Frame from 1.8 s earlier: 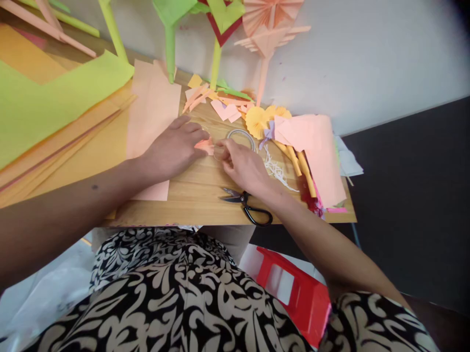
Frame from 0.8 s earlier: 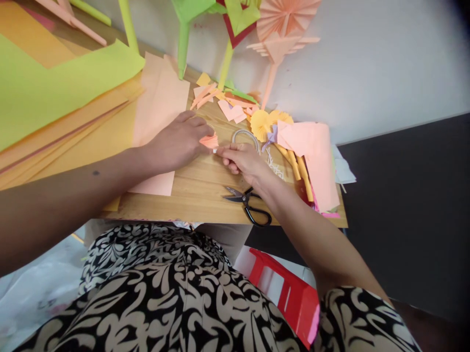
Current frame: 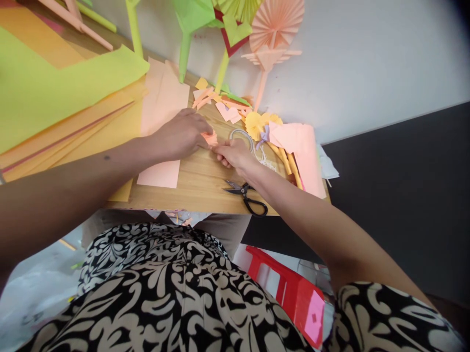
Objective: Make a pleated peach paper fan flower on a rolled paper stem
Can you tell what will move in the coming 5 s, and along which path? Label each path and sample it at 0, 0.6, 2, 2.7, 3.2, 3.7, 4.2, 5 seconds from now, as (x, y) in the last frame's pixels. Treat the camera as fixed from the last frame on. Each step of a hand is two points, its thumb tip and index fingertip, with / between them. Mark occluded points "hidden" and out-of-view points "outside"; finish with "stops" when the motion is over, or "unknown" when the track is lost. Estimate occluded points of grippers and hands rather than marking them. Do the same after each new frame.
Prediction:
small white tape piece: (211, 148) (212, 147) (219, 145) (219, 148) (219, 150) (219, 147) stops
left hand: (203, 140)/(207, 148) (209, 137)/(210, 143) (210, 142)/(207, 151) (218, 140)/(214, 144) (213, 146)/(209, 148) (215, 144)/(209, 149) (218, 141)/(211, 147) (208, 142)/(208, 147)
right hand: (212, 148)/(219, 153) (212, 148)/(219, 154) (221, 143)/(222, 146) (222, 146)/(224, 152) (222, 148)/(222, 154) (235, 145)/(229, 145) (223, 146)/(223, 151) (225, 146)/(226, 152)

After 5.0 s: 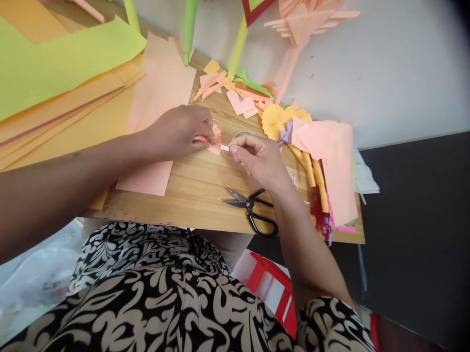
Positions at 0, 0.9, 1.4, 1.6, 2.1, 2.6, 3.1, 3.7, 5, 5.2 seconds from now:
small white tape piece: (225, 148) (212, 153) (224, 150) (227, 150) (220, 147) (223, 146) (226, 143) (213, 99) (229, 150) (230, 150)
left hand: (209, 141)/(211, 146) (209, 142)/(206, 147) (206, 135)/(202, 142) (215, 139)/(210, 146) (216, 145)/(209, 149) (218, 142)/(212, 147) (222, 140)/(216, 147) (211, 108)/(203, 123) (226, 150)/(217, 151) (225, 149)/(218, 152)
right hand: (229, 147)/(231, 155) (212, 146)/(217, 161) (230, 157)/(225, 152) (230, 154)/(230, 158) (222, 150)/(222, 153) (218, 156)/(223, 140) (231, 159)/(232, 165) (226, 163)/(227, 170) (238, 146)/(238, 159) (241, 145)/(233, 155)

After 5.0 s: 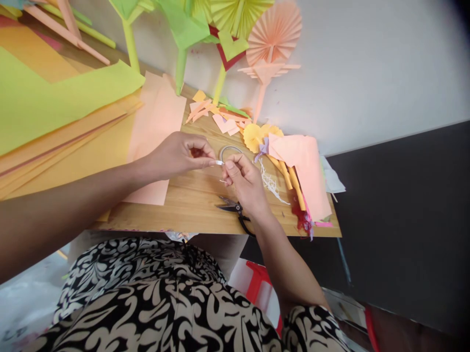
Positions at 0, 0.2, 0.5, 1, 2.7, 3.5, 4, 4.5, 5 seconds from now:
small pleated peach paper fan: (200, 154) (200, 154) (200, 154) (200, 154) (207, 156) (209, 158) (208, 156) (202, 151) (204, 155)
left hand: (217, 162)/(209, 164) (215, 162)/(210, 164) (214, 161)/(209, 164) (209, 140)/(203, 150) (205, 159)/(200, 165) (203, 158)/(198, 165) (205, 160)/(199, 165) (192, 135)/(196, 138) (188, 152)/(201, 147)
right hand: (226, 159)/(226, 169) (228, 158)/(222, 166) (217, 166)/(218, 167) (228, 163)/(231, 168) (212, 161)/(216, 168) (242, 160)/(238, 159) (224, 168)/(214, 170) (247, 179)/(243, 166) (238, 172)/(232, 154)

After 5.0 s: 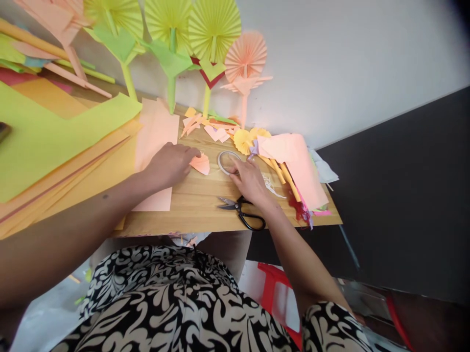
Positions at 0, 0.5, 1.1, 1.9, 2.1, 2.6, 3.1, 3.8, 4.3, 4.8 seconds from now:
small pleated peach paper fan: (201, 163) (198, 131) (204, 142) (193, 141) (192, 141) (194, 153) (201, 159) (206, 149) (207, 144) (209, 124)
thin white tape roll: (229, 163) (229, 163) (226, 162) (222, 161) (235, 144) (234, 138) stops
black scissors: (241, 208) (241, 208) (241, 208) (241, 208) (241, 208) (241, 208) (241, 208) (241, 208) (239, 207) (253, 205)
left hand: (186, 162)/(197, 156) (184, 136)/(189, 125) (197, 143)/(194, 130) (183, 131)/(177, 119) (182, 132)/(177, 118) (194, 136)/(189, 127) (202, 143)/(198, 135) (200, 141)/(194, 142) (193, 136)/(190, 136) (191, 120)/(192, 127)
right hand: (234, 174)/(226, 159) (235, 166)/(224, 149) (216, 151)/(210, 145) (220, 172)/(218, 173) (233, 158)/(229, 157) (221, 145)/(215, 135) (209, 149)/(201, 146) (232, 152)/(230, 139) (249, 214)/(245, 196) (260, 217)/(262, 200)

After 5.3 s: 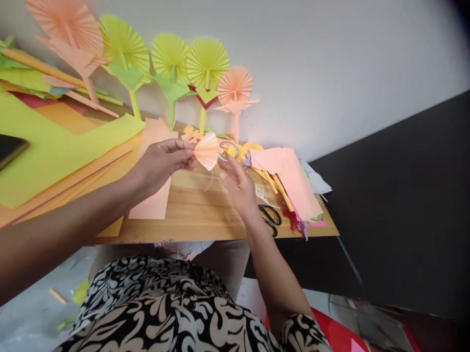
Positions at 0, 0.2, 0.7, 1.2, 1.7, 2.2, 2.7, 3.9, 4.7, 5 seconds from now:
small pleated peach paper fan: (207, 152) (199, 146) (188, 147) (190, 151) (194, 156) (196, 162) (196, 168) (196, 163) stops
left hand: (196, 155)/(192, 152) (188, 151)/(183, 149) (186, 152)/(179, 155) (191, 157)/(184, 159) (194, 163)/(188, 169) (192, 167)/(198, 168) (193, 174)/(198, 180) (190, 165)/(195, 166) (187, 164)/(190, 170) (189, 166)/(196, 166)
right hand: (219, 173)/(223, 154) (202, 158)/(202, 156) (205, 160)/(205, 152) (203, 161)/(204, 161) (204, 162)/(203, 154) (202, 163)/(201, 156) (201, 165)/(198, 156) (199, 169)/(202, 164) (200, 165)/(200, 167) (201, 163)/(201, 165)

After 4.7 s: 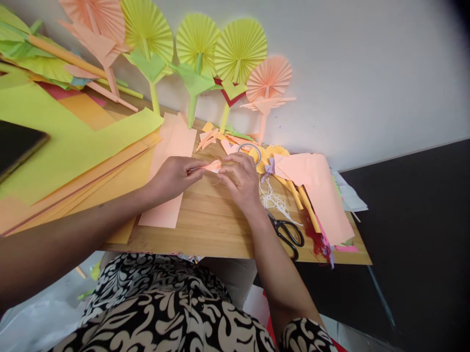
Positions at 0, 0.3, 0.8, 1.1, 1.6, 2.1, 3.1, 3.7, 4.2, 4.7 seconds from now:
small pleated peach paper fan: (212, 166) (215, 168) (215, 172) (210, 173) (209, 174) (212, 168) (203, 166) (204, 182) (205, 177) (203, 181)
left hand: (204, 170)/(207, 175) (206, 172)/(213, 172) (207, 172)/(212, 174) (208, 174)/(209, 177) (206, 172)/(202, 179) (204, 166)/(199, 170) (210, 163)/(202, 176) (211, 179)/(200, 191) (206, 176)/(194, 189) (205, 173)/(209, 173)
right hand: (218, 172)/(218, 174) (220, 170)/(220, 172) (219, 172)/(224, 166) (216, 176)/(215, 165) (212, 178)/(209, 165) (220, 172)/(218, 163) (229, 167)/(221, 150) (215, 179)/(213, 178) (221, 173)/(219, 173) (206, 180)/(205, 182)

